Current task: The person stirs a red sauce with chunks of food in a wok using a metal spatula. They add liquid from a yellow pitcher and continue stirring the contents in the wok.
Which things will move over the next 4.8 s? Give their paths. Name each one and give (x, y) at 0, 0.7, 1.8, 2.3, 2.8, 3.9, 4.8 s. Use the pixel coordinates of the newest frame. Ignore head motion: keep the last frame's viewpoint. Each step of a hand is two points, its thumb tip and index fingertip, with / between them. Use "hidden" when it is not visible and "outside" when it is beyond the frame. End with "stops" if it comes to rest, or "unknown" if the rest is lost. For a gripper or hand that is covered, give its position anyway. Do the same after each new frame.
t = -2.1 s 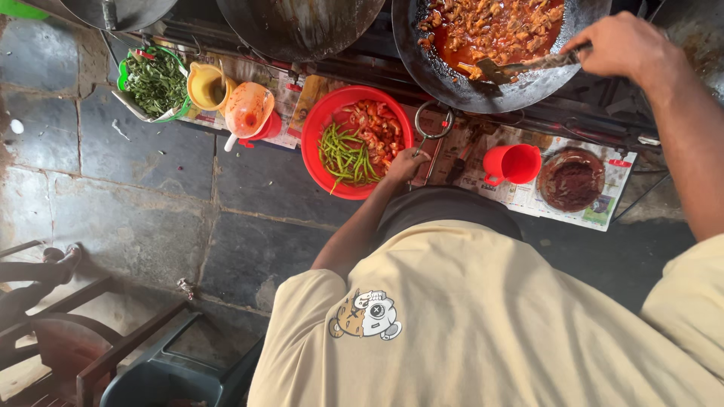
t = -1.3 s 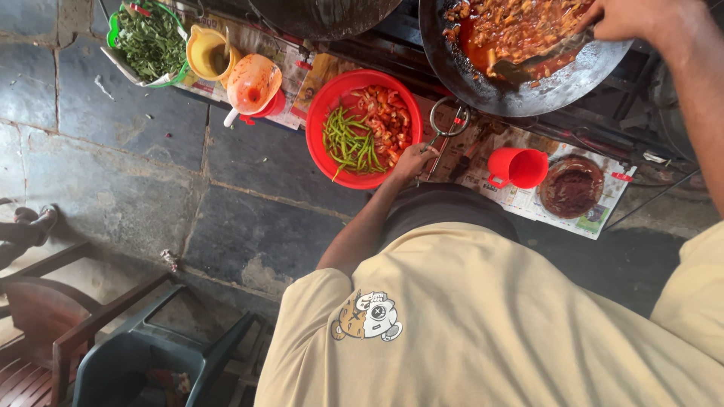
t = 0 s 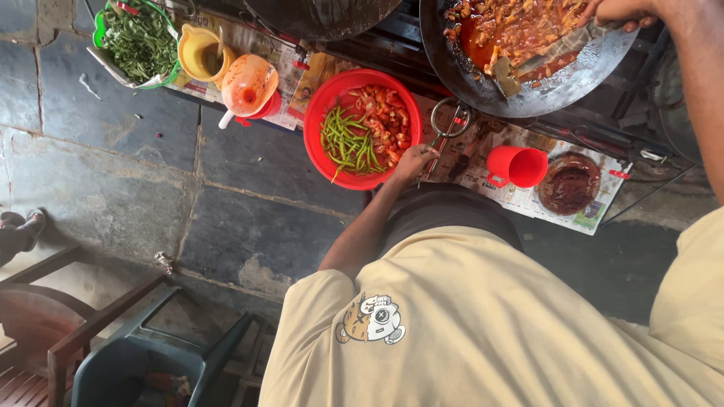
metal spatula with wrapped handle: (545, 57) (547, 60) (544, 52) (544, 58) (556, 118) (557, 108) (581, 155)
metal ring-jaw pot tongs: (443, 138) (440, 137) (442, 137) (440, 137) (438, 137) (436, 139) (458, 133)
left hand: (436, 154)/(437, 156) (435, 154)/(436, 157) (435, 153)/(436, 155) (434, 150)/(436, 155) (436, 150)/(436, 154) (434, 151)/(435, 153) (472, 129)/(459, 125)
right hand: (615, 24)/(592, 22) (610, 39)/(586, 36) (592, 18)/(581, 18) (586, 19)/(583, 18) (576, 178)/(581, 149) (551, 167)/(567, 150) (581, 209)/(588, 183)

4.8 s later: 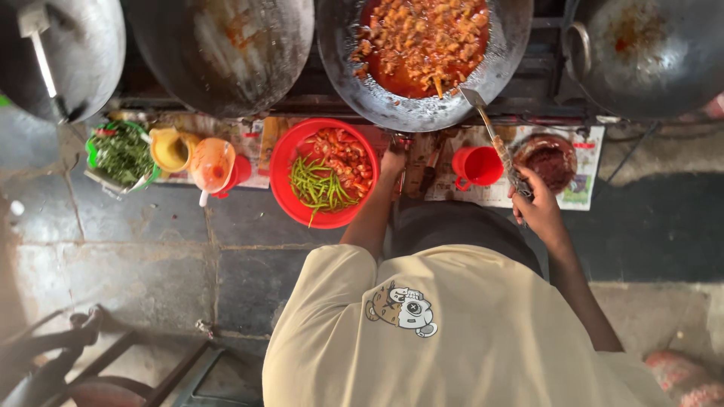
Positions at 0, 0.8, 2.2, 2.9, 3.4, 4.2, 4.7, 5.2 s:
metal spatula with wrapped handle: (496, 140) (490, 125) (485, 123) (451, 105) (419, 103) (470, 100) (488, 71) (480, 75)
metal ring-jaw pot tongs: (398, 147) (401, 148) (382, 153) (370, 163) (371, 167) (373, 163) (369, 161) (368, 159)
left hand: (408, 140)/(399, 139) (406, 146)/(397, 140) (387, 165)/(386, 159) (357, 181)/(362, 177) (352, 183)/(359, 178) (360, 175)/(366, 174) (359, 176)/(363, 173) (356, 177)/(359, 175)
right hand: (514, 193)/(513, 166) (511, 181)/(510, 153) (525, 154)/(505, 133) (492, 122)/(471, 109) (451, 108)/(435, 101) (504, 109)/(483, 100) (526, 87)/(507, 78) (524, 88)/(494, 79)

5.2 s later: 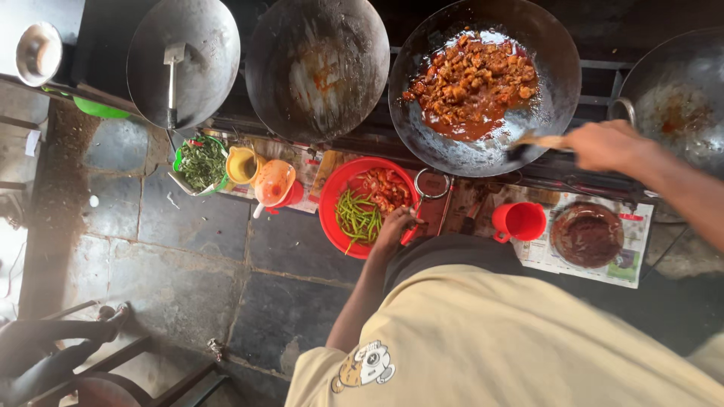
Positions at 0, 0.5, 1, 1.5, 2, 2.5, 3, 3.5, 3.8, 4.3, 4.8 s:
metal spatula with wrapped handle: (546, 142) (501, 90) (463, 151) (490, 85) (494, 39) (462, 47) (451, 80) (523, 52) (505, 106) (511, 134) (533, 163)
left hand: (411, 215)/(414, 214) (412, 217)/(415, 217) (417, 220)/(420, 220) (416, 219)/(419, 220) (420, 222)/(420, 219) (424, 227)/(422, 222) (422, 223)/(423, 218) (416, 219)/(419, 217) (407, 214)/(412, 216) (410, 216)/(414, 213) (415, 232)/(417, 224)
right hand: (589, 159)/(560, 147) (544, 116)/(525, 103) (479, 190)/(472, 167) (506, 112)/(503, 95) (509, 66)/(504, 50) (488, 72)/(473, 54) (487, 98)/(468, 89) (543, 81)/(535, 71) (531, 145)/(518, 126) (543, 159)/(524, 143) (572, 175)/(550, 163)

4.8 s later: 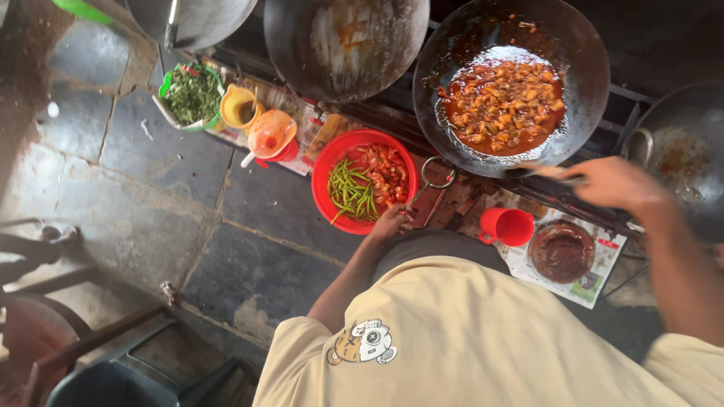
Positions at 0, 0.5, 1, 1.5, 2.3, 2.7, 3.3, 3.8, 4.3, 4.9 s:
metal spatula with wrapped handle: (547, 172) (465, 68) (457, 60) (559, 167) (533, 17) (488, 52) (535, 132) (532, 129) (558, 184) (557, 203)
metal ring-jaw pot tongs: (428, 190) (427, 190) (419, 188) (416, 184) (435, 187) (429, 185) (429, 190) (431, 185) (441, 195) (458, 195)
left hand: (410, 215)/(414, 208) (414, 212)/(414, 203) (401, 212)/(405, 201) (405, 210)/(408, 206) (413, 214)/(415, 206) (419, 213)/(419, 206) (426, 215)/(422, 211) (439, 219)/(433, 220) (444, 208)/(437, 210) (462, 183)/(471, 185)
right hand: (583, 191)/(563, 176) (474, 105)/(468, 75) (468, 96)/(459, 64) (585, 193)/(573, 174) (575, 31)/(553, 22) (498, 91)/(495, 66) (549, 164)/(538, 151) (548, 156)/(540, 146) (563, 231)/(558, 218) (562, 255)/(555, 252)

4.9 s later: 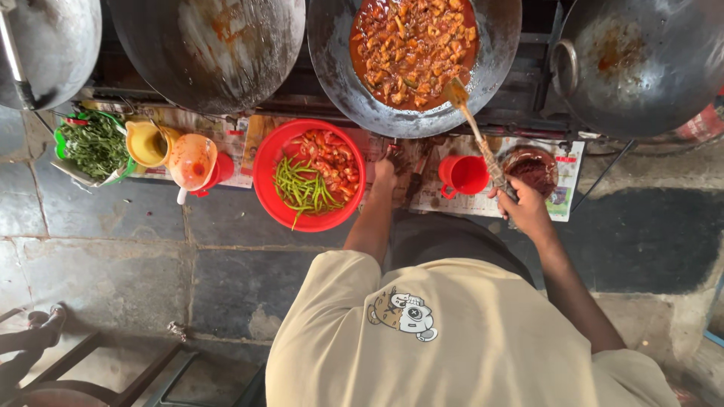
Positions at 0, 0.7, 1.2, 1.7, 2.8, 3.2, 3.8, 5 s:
metal spatula with wrapped handle: (480, 138) (486, 142) (485, 136) (487, 138) (495, 110) (464, 72) (446, 75) (397, 85)
metal ring-jaw pot tongs: (390, 154) (389, 148) (391, 145) (390, 143) (359, 155) (359, 164) (363, 160) (364, 157)
left hand: (390, 140)/(401, 138) (388, 137)/(399, 137) (393, 141)/(401, 139) (394, 137)/(404, 142) (355, 187)/(350, 181) (346, 190)/(347, 194) (364, 189)/(361, 198) (375, 186)/(372, 196)
right hand: (498, 192)/(491, 191) (504, 194)/(497, 183) (505, 189)/(496, 187) (505, 191)/(498, 183) (538, 132)/(519, 112) (501, 85)/(483, 73) (480, 96)/(467, 84) (439, 101)/(426, 78)

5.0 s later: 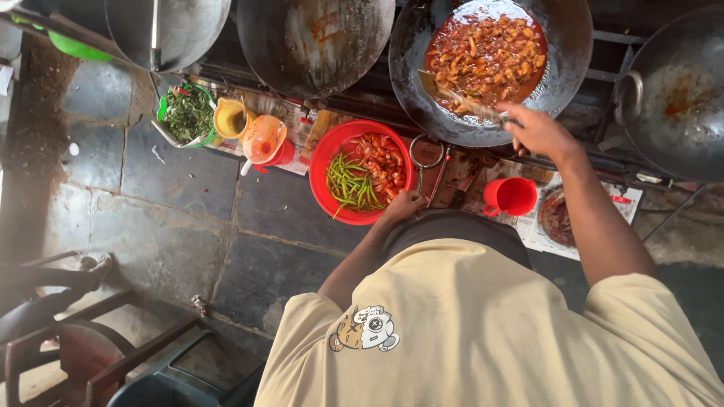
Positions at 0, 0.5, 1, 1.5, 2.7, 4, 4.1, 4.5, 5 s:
metal spatula with wrapped handle: (473, 106) (488, 93) (492, 108) (497, 102) (485, 97) (516, 122) (517, 118) (505, 111) (492, 116)
right hand: (508, 126)/(500, 105) (521, 125)/(514, 105) (530, 131)/(519, 114) (536, 110)/(526, 102) (513, 101)/(508, 104) (543, 154)/(537, 138) (547, 153)/(539, 136) (527, 143)/(523, 125) (520, 144)/(513, 128)

